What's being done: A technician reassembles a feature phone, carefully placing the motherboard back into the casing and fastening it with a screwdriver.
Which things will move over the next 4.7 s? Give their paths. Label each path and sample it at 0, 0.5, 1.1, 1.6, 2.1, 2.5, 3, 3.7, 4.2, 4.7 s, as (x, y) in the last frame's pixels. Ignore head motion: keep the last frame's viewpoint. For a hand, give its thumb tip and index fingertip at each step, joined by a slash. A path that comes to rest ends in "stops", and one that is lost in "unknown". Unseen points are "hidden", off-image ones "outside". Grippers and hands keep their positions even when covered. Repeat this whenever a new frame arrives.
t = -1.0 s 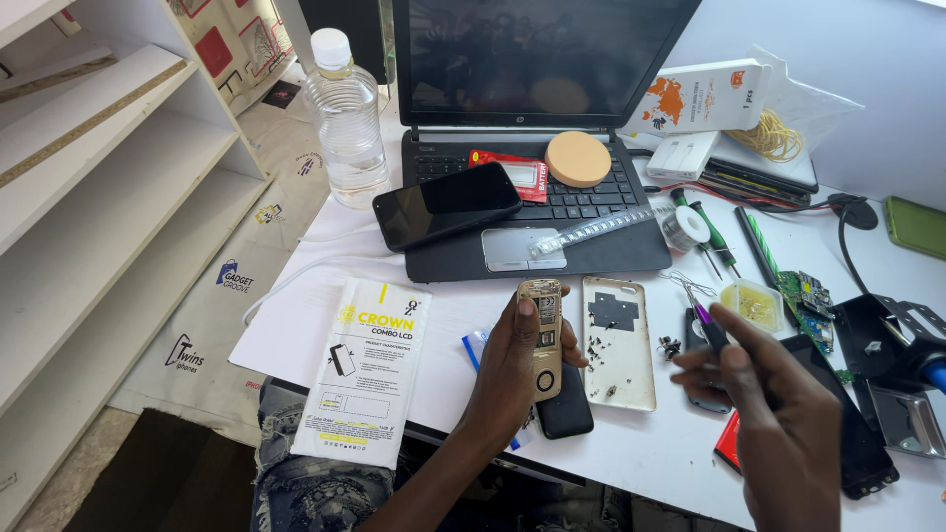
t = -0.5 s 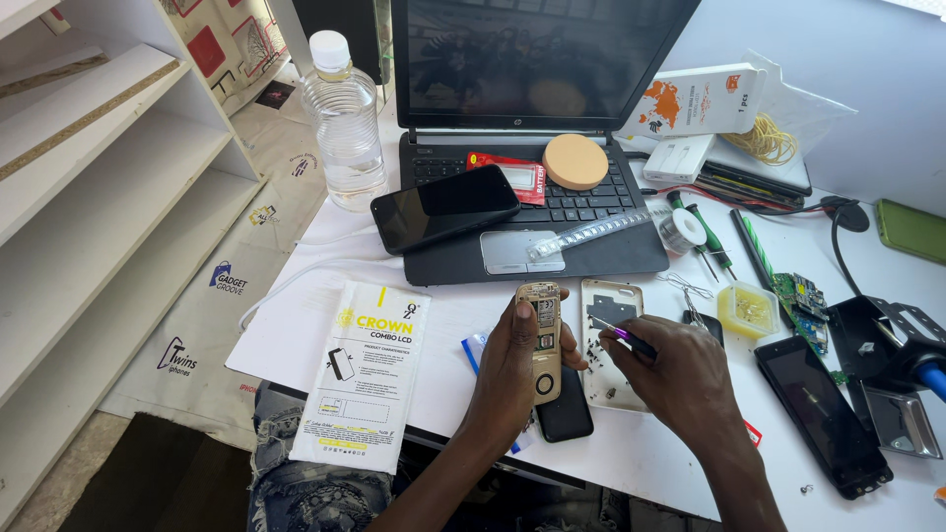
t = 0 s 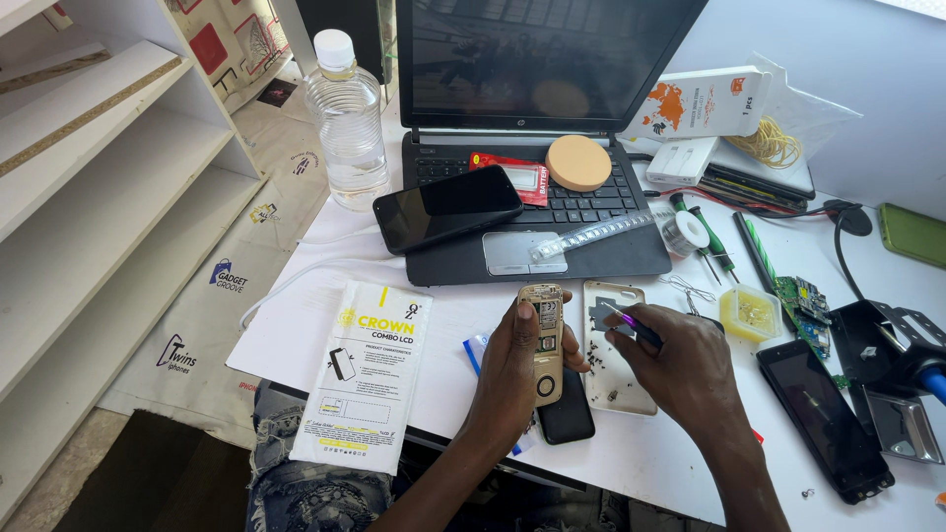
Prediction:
purple and black screwdriver: (641, 331) (625, 333) (623, 318) (621, 338) (623, 362) (649, 384) (677, 393) (673, 395) (666, 398) (692, 399)
left hand: (523, 304)/(569, 301) (523, 302)/(570, 299) (492, 309)/(571, 301) (587, 338)/(577, 308) (580, 340)/(568, 300) (577, 337)/(564, 299) (587, 343)/(579, 304) (588, 342)/(579, 306) (589, 344)/(582, 310) (555, 318)/(553, 258)
right hand: (612, 334)/(613, 326) (593, 327)/(607, 329) (616, 324)/(625, 318) (600, 338)/(602, 334) (589, 351)/(592, 348) (645, 407)/(637, 354) (662, 386)/(658, 365) (652, 392)/(651, 372) (634, 400)/(638, 370) (660, 389)/(664, 364)

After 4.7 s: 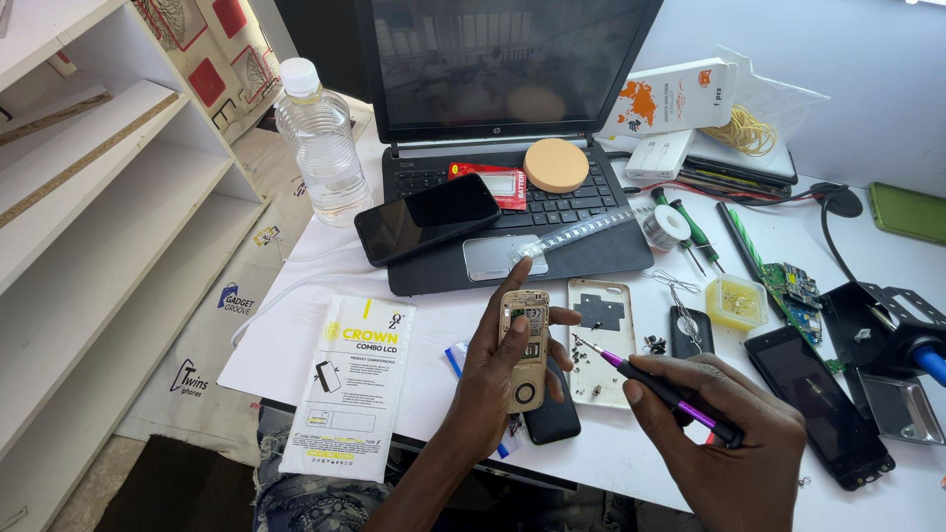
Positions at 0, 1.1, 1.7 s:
purple and black screwdriver: (661, 390) (597, 364) (600, 359)
left hand: (525, 319)/(526, 260) (532, 328)/(549, 285) (534, 329)/(551, 287)
right hand: (630, 383)/(632, 357) (576, 342)/(574, 355) (572, 363)/(588, 358)

